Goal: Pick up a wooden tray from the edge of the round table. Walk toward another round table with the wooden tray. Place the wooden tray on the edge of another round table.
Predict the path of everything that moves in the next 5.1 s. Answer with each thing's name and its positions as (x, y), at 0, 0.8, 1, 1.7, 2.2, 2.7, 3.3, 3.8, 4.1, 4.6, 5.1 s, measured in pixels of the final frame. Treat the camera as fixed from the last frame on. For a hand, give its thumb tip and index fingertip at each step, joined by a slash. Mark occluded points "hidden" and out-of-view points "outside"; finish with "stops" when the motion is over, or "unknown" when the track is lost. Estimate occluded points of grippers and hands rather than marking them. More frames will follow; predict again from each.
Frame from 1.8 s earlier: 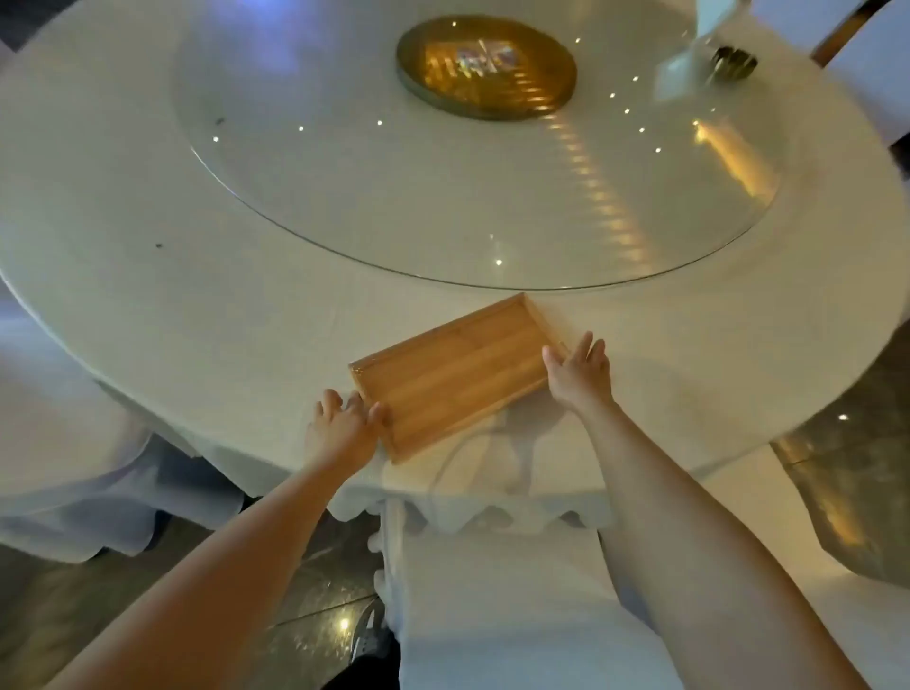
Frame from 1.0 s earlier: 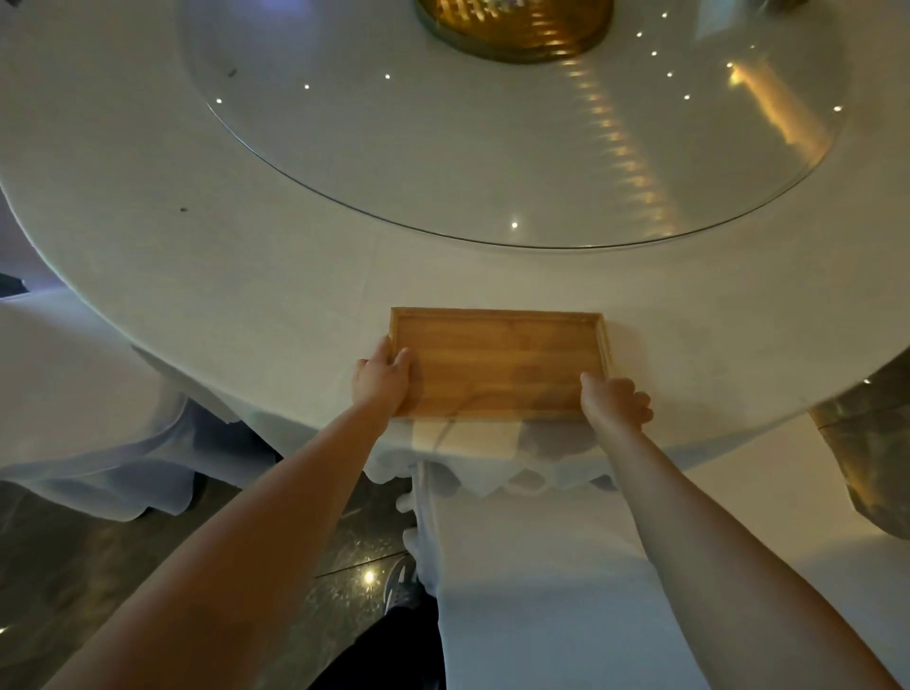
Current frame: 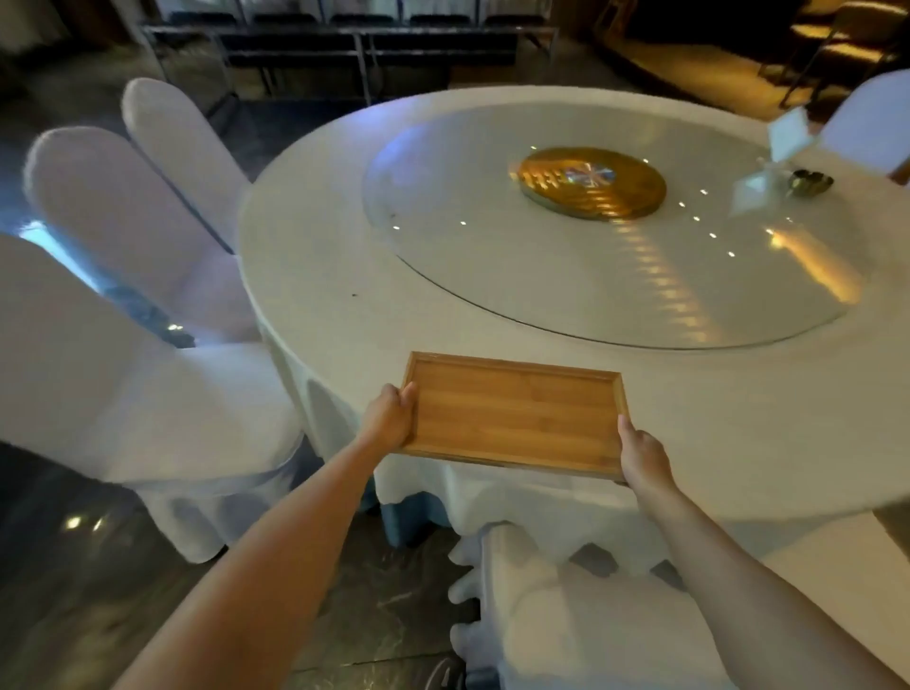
wooden tray: (513, 414) (138, 413) outside outside outside outside outside outside outside outside outside
left hand: (411, 380)/(407, 404) outside outside outside outside outside outside outside outside outside outside
right hand: (621, 412)/(611, 443) (250, 350)/(267, 369) (60, 329)/(85, 352) outside outside outside outside outside outside outside outside

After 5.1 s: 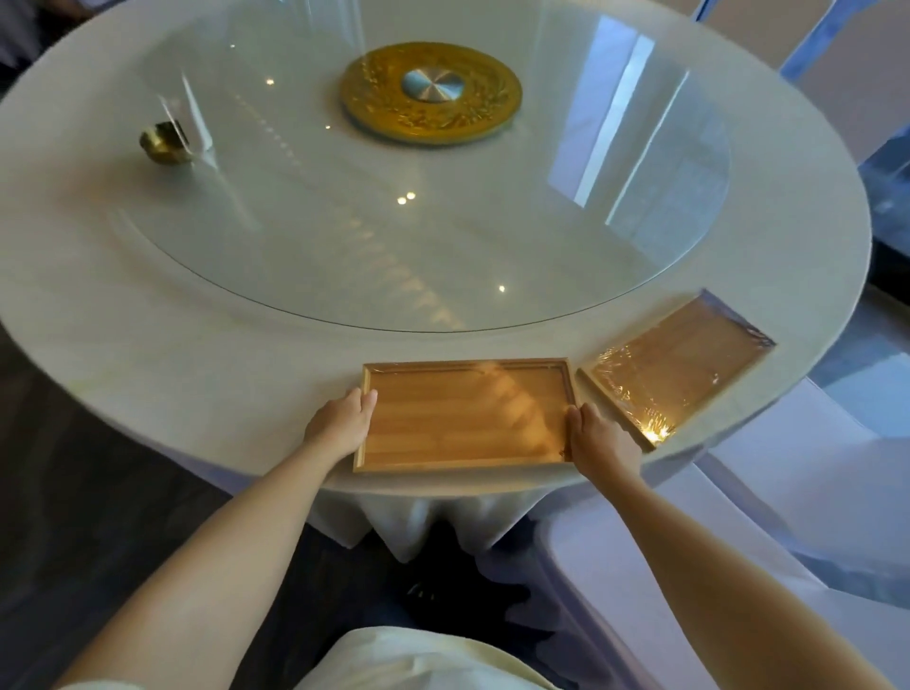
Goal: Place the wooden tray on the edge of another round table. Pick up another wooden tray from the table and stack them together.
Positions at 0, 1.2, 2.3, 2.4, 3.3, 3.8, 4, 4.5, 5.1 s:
wooden tray: (468, 414) (485, 418) (485, 418) (485, 418) (485, 418) hidden hidden hidden (668, 357)
plastic-wrapped wooden tray: (678, 367) (682, 368) (652, 344) (638, 333) (472, 400) (469, 401) (470, 402) (474, 397) (654, 290)
left hand: (371, 387)/(358, 404) (611, 355)/(582, 374) (597, 320)/(562, 324) (574, 308)/(541, 316) (363, 379)/(348, 391) (364, 385)/(347, 390) (372, 390)/(360, 420) (378, 389)/(369, 402) (573, 251)/(551, 276)
right hand: (575, 407)/(579, 432) (749, 351)/(754, 339) (749, 343)/(750, 356) (736, 336)/(732, 353) (581, 385)/(582, 410) (576, 390)/(567, 413) (567, 392)/(572, 423) (571, 387)/(556, 406) (799, 305)/(758, 329)

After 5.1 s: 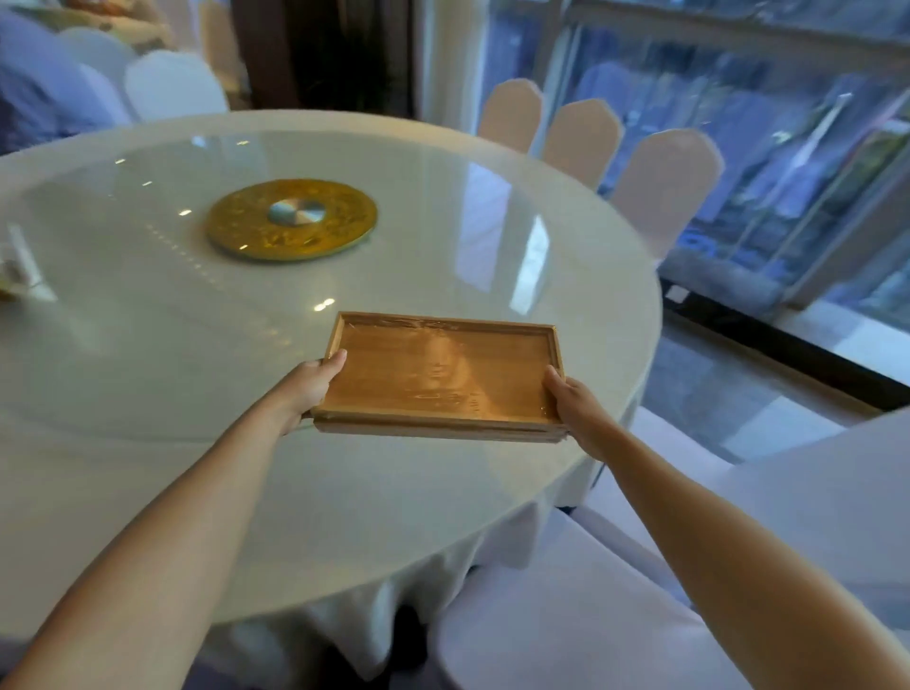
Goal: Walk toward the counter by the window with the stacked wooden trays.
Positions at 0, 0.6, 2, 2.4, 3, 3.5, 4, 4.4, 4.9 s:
wooden tray: (438, 428) (747, 564) hidden hidden hidden hidden hidden hidden outside
wooden tray: (438, 437) (735, 571) hidden hidden hidden hidden hidden hidden outside
plastic-wrapped wooden tray: (442, 370) (823, 501) hidden hidden hidden hidden hidden hidden outside
left hand: (349, 347)/(350, 370) (689, 366)/(667, 405) unknown
right hand: (545, 367)/(527, 391) outside unknown

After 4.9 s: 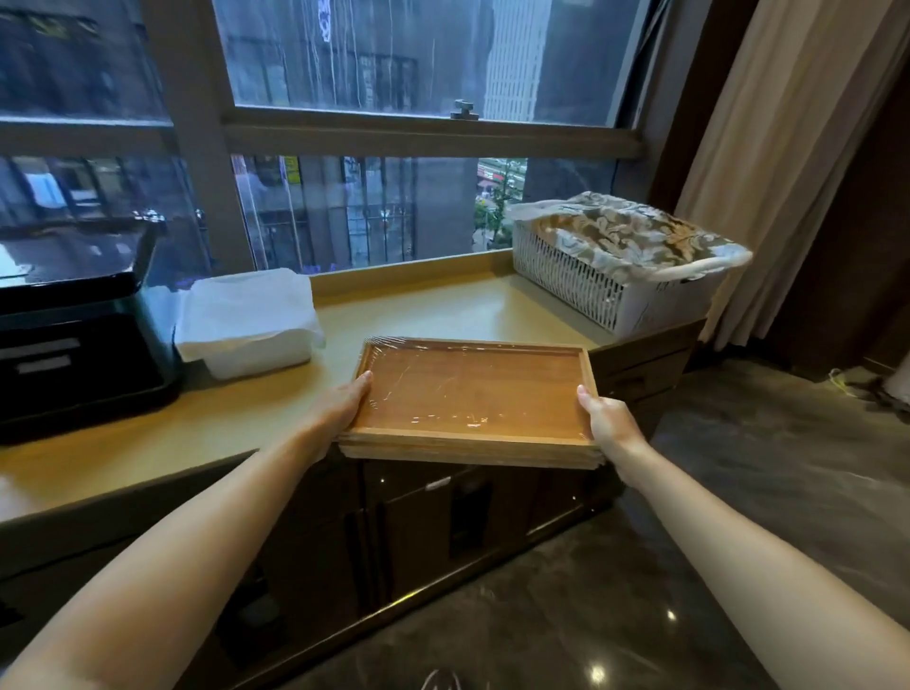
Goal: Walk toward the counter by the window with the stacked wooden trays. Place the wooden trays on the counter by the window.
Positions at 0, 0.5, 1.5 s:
wooden tray: (469, 450) (449, 327) (427, 301)
wooden tray: (469, 460) (449, 331) (430, 305)
plastic-wrapped wooden tray: (472, 391) (447, 293) (418, 279)
left hand: (371, 370)/(381, 392) (385, 284)/(386, 304) (371, 278)/(373, 295)
right hand: (581, 383)/(569, 404) (508, 285)/(503, 302) (458, 271)/(458, 277)

